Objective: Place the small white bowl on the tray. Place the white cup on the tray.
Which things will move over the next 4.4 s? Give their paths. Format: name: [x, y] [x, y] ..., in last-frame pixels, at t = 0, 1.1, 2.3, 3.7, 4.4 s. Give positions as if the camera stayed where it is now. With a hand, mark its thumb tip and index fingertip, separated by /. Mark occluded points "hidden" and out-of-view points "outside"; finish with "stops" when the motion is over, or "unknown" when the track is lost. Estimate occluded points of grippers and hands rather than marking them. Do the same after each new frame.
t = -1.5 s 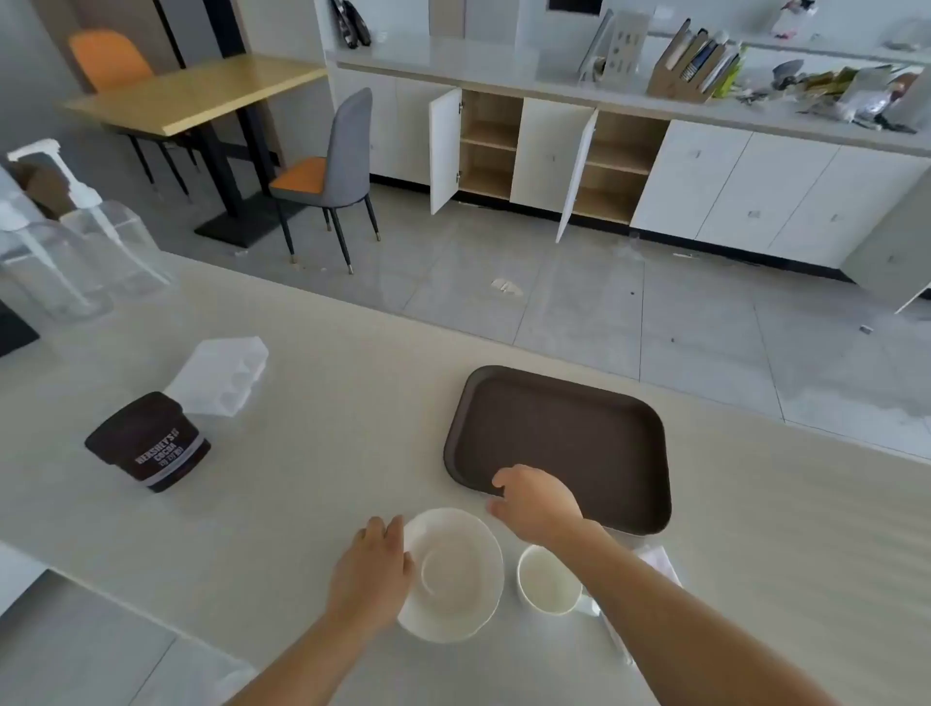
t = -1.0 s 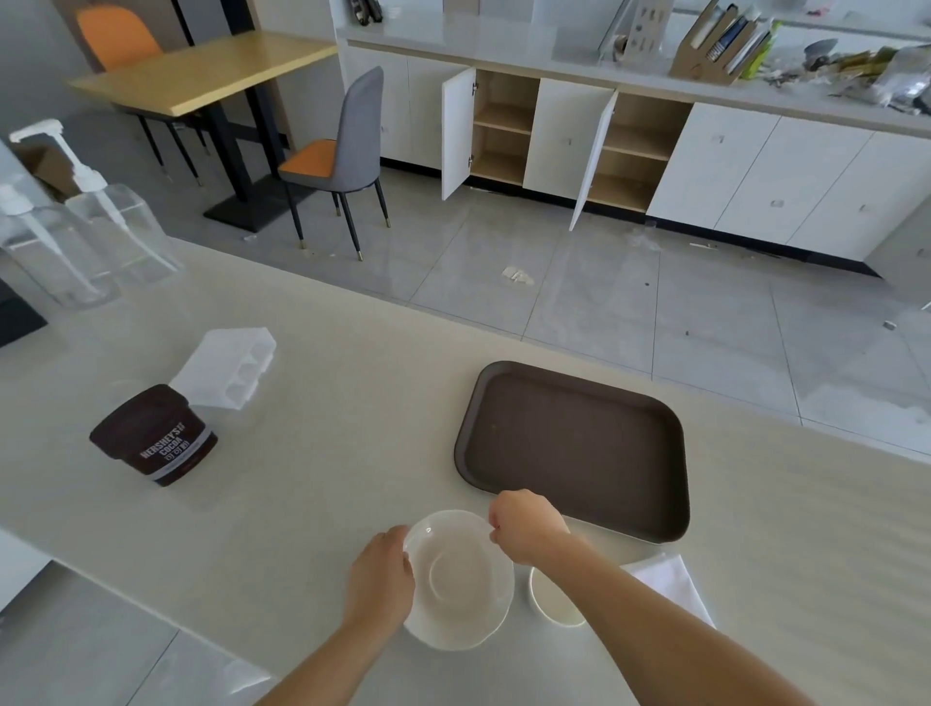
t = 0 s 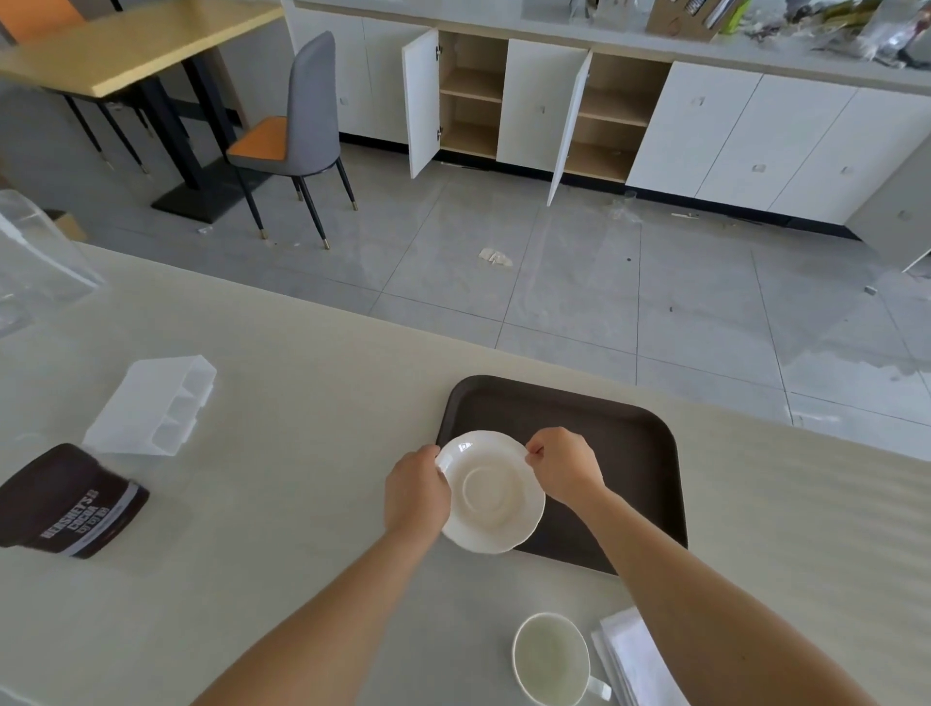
white cup with handle: [551, 659] [551, 659] [538, 639] [579, 489] [579, 491]
left hand: [424, 476]/[438, 474] [437, 489]/[449, 476] [411, 552]/[402, 514] stops
right hand: [536, 455]/[527, 457] [550, 467]/[546, 462] [584, 661]/[582, 645] [618, 500]/[618, 478] [669, 652]/[703, 624]

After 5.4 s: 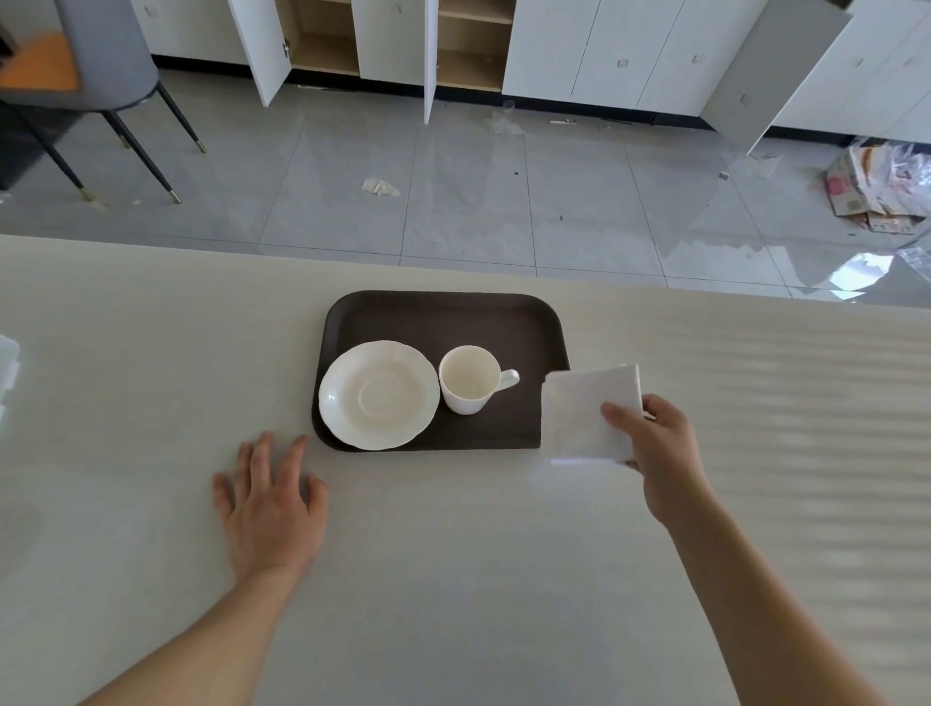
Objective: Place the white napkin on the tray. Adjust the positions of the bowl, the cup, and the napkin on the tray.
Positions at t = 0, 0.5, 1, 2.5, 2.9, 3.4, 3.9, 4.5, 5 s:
small white bowl: [378, 395] [378, 395] [378, 395] [378, 395] [378, 395] [379, 395] [379, 361] [379, 333] [378, 330]
folded white napkin: [589, 415] [564, 366] [549, 373] [493, 369] stops
right hand: [606, 411]/[613, 413] [578, 379]/[579, 377] [550, 394]/[554, 394] [448, 323]/[451, 316] [405, 344]/[418, 344] [397, 344]/[397, 346] [412, 321]/[413, 324] [425, 314]/[423, 315] [426, 318]/[426, 315]

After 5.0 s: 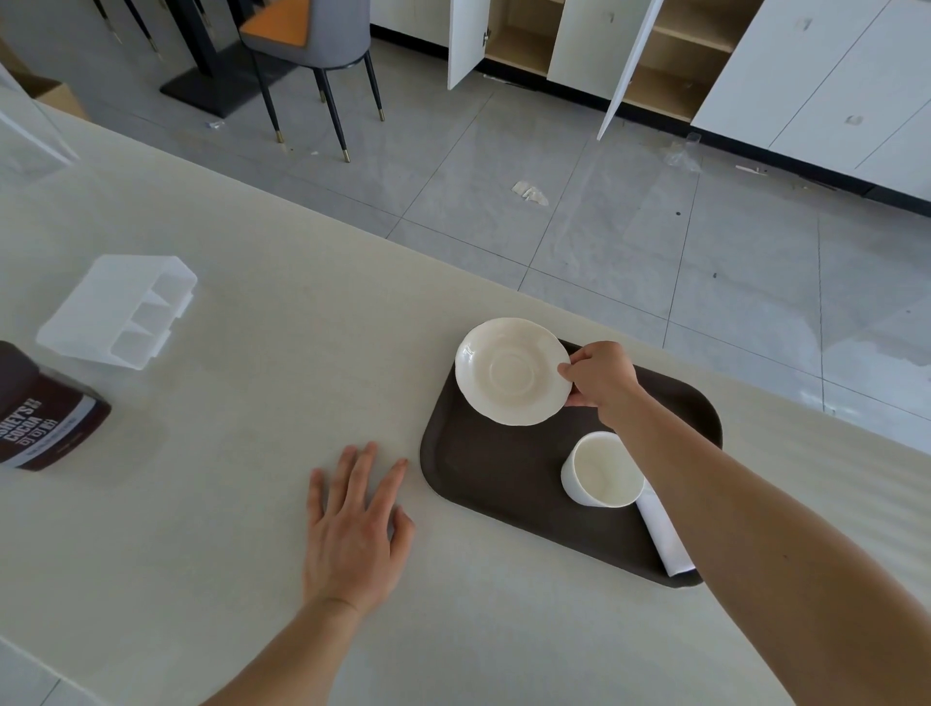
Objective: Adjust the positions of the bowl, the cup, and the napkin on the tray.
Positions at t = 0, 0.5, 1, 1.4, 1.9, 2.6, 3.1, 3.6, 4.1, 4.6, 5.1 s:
white cup with handle: [602, 470] [602, 470] [602, 470] [602, 469] [603, 453] [611, 402] stops
right hand: [564, 372]/[565, 370] [558, 374]/[564, 371] [651, 401]/[623, 393] [663, 484]/[650, 475] [646, 471]/[641, 473] [617, 427]/[617, 447] [603, 421]/[602, 440] [601, 416]/[600, 434] [599, 415]/[602, 432] [598, 414]/[602, 431] [612, 430]/[613, 441]

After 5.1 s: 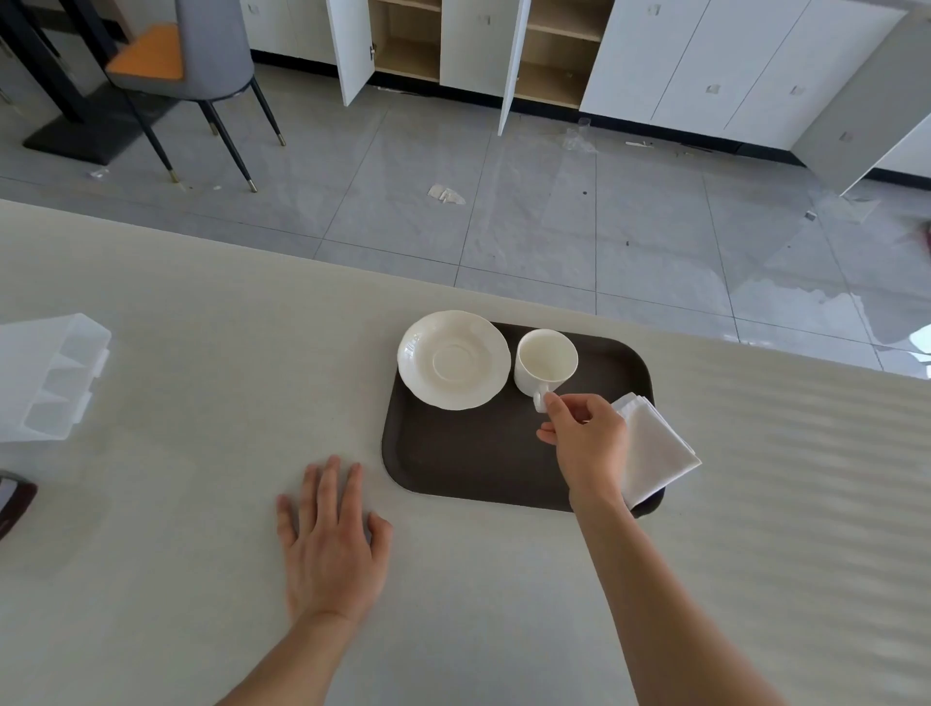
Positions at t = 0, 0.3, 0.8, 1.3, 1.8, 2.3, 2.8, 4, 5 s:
folded white napkin: [650, 450] [650, 450] [649, 464] [659, 464] [676, 477] [733, 459] [727, 426] [724, 356] [737, 335]
left hand: [365, 519]/[351, 475] [364, 519]/[350, 474] [366, 522]/[351, 477] [369, 521]/[353, 477] [369, 524]/[351, 483] [585, 498]/[570, 459] [573, 488]/[575, 472] [565, 449]/[586, 441] [625, 415]/[613, 360]
right hand: [554, 392]/[557, 402] [612, 425]/[607, 430] [675, 442]/[689, 439] [667, 459]/[671, 456] [648, 471]/[664, 481] [644, 484]/[648, 460] [645, 485]/[645, 474] [639, 436]/[642, 431] [633, 401]/[640, 357]

